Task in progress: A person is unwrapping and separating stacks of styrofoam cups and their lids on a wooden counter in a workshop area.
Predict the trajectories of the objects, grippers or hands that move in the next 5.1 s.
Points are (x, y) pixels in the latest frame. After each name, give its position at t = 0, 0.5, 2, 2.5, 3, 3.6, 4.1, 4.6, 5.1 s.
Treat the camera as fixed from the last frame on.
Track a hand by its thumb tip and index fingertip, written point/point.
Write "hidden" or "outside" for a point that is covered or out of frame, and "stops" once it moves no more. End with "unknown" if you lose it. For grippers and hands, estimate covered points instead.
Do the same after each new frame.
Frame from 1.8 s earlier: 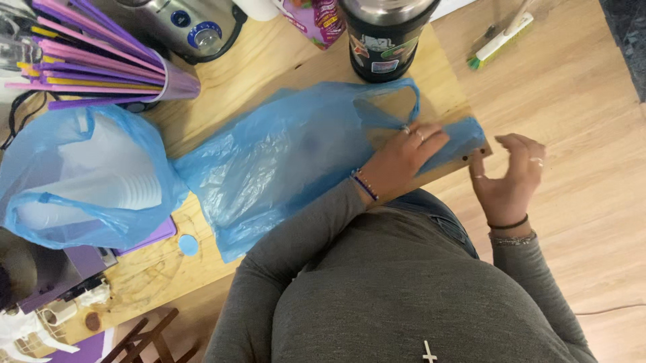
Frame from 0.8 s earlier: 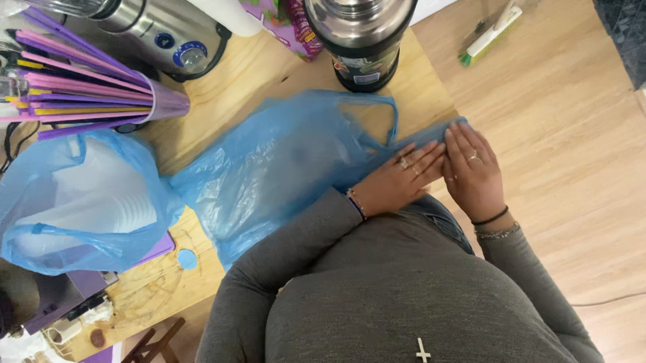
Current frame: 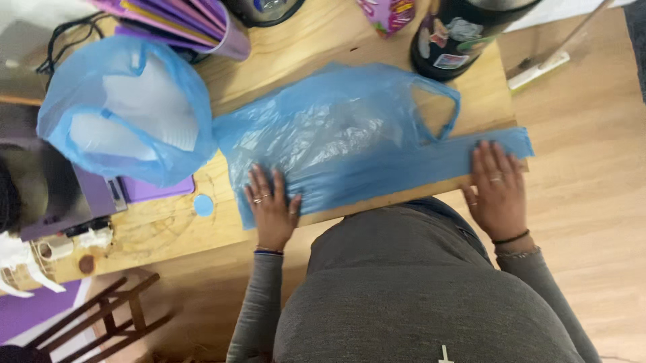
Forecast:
flat blue plastic bag: (348, 141) (332, 147) (329, 142) (343, 110) (351, 158) (353, 163) (337, 178) (357, 159) (347, 166)
left hand: (303, 198)/(277, 171) (251, 209)/(235, 195) (205, 137)/(202, 116) (175, 135)/(180, 133) (217, 231)/(210, 231) (241, 230)/(234, 230) (242, 234)/(239, 223) (260, 244)/(255, 231) (233, 237)/(229, 197)
right hand: (459, 187)/(473, 154) (474, 118)/(520, 77) (445, 110)/(448, 100) (554, 41)/(553, 28) unknown

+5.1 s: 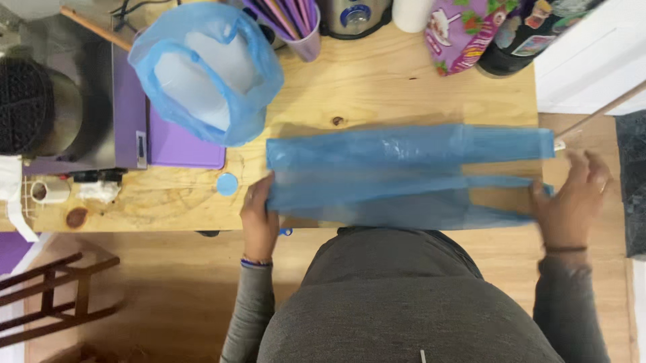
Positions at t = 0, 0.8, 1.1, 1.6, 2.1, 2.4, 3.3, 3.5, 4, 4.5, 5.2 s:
flat blue plastic bag: (394, 176) (425, 134) (400, 159) (387, 159) (379, 161) (405, 161) (416, 154) (420, 153) (417, 149) (421, 152) (423, 152)
left hand: (263, 218)/(274, 177) (238, 145)/(268, 108) (244, 209)/(265, 175) (289, 217)/(299, 188) (524, 189)/(510, 188) (568, 229)/(533, 224) (585, 216)/(571, 218) (619, 241)/(572, 231) (581, 215)/(560, 219) (582, 225)/(562, 224) (580, 209)/(573, 210)
right hand: (544, 187)/(564, 161) (622, 147)/(636, 140) (578, 188)/(595, 191) (542, 207)/(550, 200) (536, 219)/(540, 220) (563, 235)/(563, 240) (569, 236)/(571, 230) (570, 233)/(573, 234) (563, 230)/(575, 235) (568, 230)/(588, 227) (555, 215)/(556, 217)

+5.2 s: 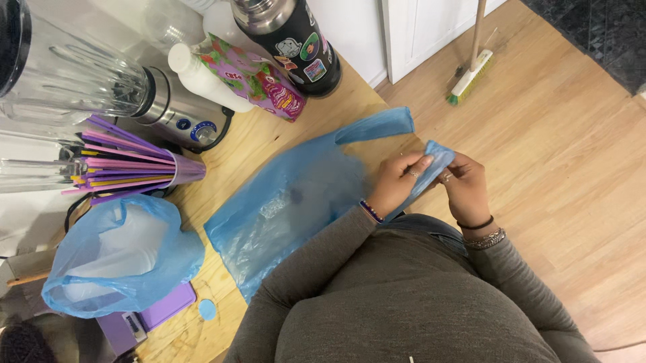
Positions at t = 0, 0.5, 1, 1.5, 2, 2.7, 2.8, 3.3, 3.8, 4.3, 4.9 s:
flat blue plastic bag: (293, 199) (290, 201) (288, 203) (288, 204) (292, 203) (307, 209) (312, 209) (279, 228) stops
left hand: (432, 159)/(435, 159) (428, 160)/(429, 158) (422, 159)/(418, 152) (420, 160)/(422, 146) (399, 191)/(386, 150) (237, 271)/(230, 275) (237, 272)/(233, 277) (231, 287)/(218, 292) (386, 216)/(376, 198) (380, 206)/(365, 194) (370, 217)/(355, 192)
right hand: (431, 169)/(432, 170) (424, 178)/(428, 172) (427, 179)/(428, 174) (442, 166)/(439, 169) (445, 159)/(452, 161) (449, 169)/(454, 155) (452, 168)/(459, 160) (418, 160)/(419, 164) (400, 191)/(398, 185) (403, 182)/(400, 179) (402, 192)/(400, 174)

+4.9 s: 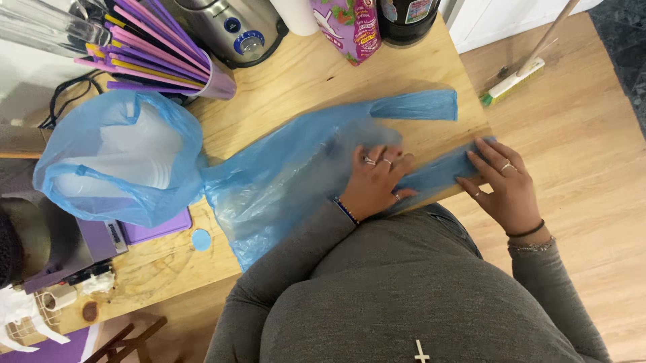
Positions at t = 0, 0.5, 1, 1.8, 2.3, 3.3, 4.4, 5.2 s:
flat blue plastic bag: (313, 176) (322, 174) (321, 175) (319, 180) (319, 180) (324, 165) (330, 161) (325, 175)
left hand: (416, 197)/(410, 165) (395, 202)/(393, 203) (399, 210)/(401, 200) (386, 213)/(411, 197) (404, 210)/(402, 199) (474, 160)/(469, 151) (444, 198)/(453, 156) (408, 224)/(426, 204)
right hand: (461, 181)/(470, 161) (430, 192)/(432, 194) (435, 181)/(428, 177) (509, 160)/(495, 138) (470, 185)/(455, 174) (513, 155)/(526, 152) (504, 140)/(518, 143) (464, 188)/(499, 148)

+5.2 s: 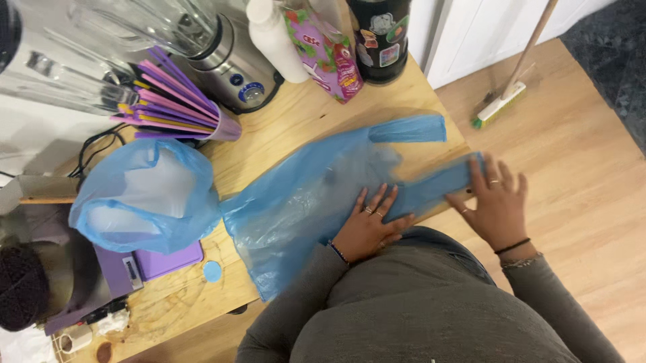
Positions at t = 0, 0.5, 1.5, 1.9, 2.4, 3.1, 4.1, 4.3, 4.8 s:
flat blue plastic bag: (321, 200) (326, 204) (327, 194) (324, 191) (330, 188) (334, 189) (333, 197) (330, 189) (327, 180)
left hand: (401, 239)/(414, 218) (256, 273)/(239, 264) (257, 207)/(251, 183) (259, 207)/(235, 187) (263, 280)/(258, 269) (260, 296)/(264, 284) (226, 282)/(219, 294) (223, 251)/(208, 260) (228, 241)/(224, 235)
right hand: (447, 201)/(473, 162) (449, 172)/(451, 151) (355, 159)/(338, 138) (332, 174)/(338, 130) (432, 225)/(418, 199) (501, 181)/(492, 175) (478, 110)/(493, 102) (452, 98)/(466, 100) (428, 89)/(428, 87)

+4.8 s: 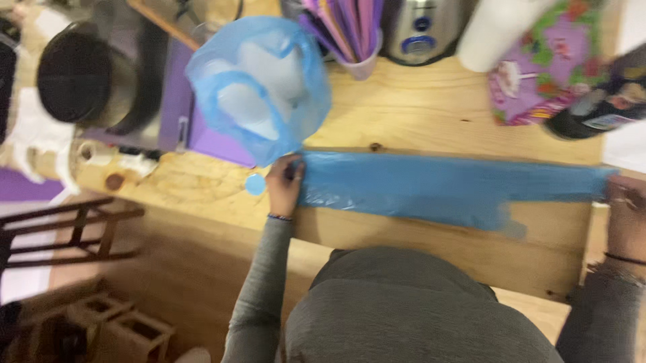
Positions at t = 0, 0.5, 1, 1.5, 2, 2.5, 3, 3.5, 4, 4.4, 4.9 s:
left hand: (301, 170)/(301, 163) (309, 168)/(296, 160) (394, 190)/(394, 165) (380, 190)/(371, 156) (345, 183)/(328, 149) (300, 196)/(307, 191) (297, 202)/(303, 195) (285, 218)/(298, 195) (293, 193)/(291, 197) (298, 177)/(293, 182) (299, 173)/(294, 174)
right hand: (609, 177)/(612, 176) (555, 159)/(559, 142) (397, 196)/(394, 164) (410, 193)/(423, 157) (454, 188)/(472, 155) (444, 243)/(447, 212) (485, 226)/(470, 215) (492, 215)/(496, 210) (503, 209)/(509, 210) (496, 192)/(506, 195) (493, 186)/(507, 194)

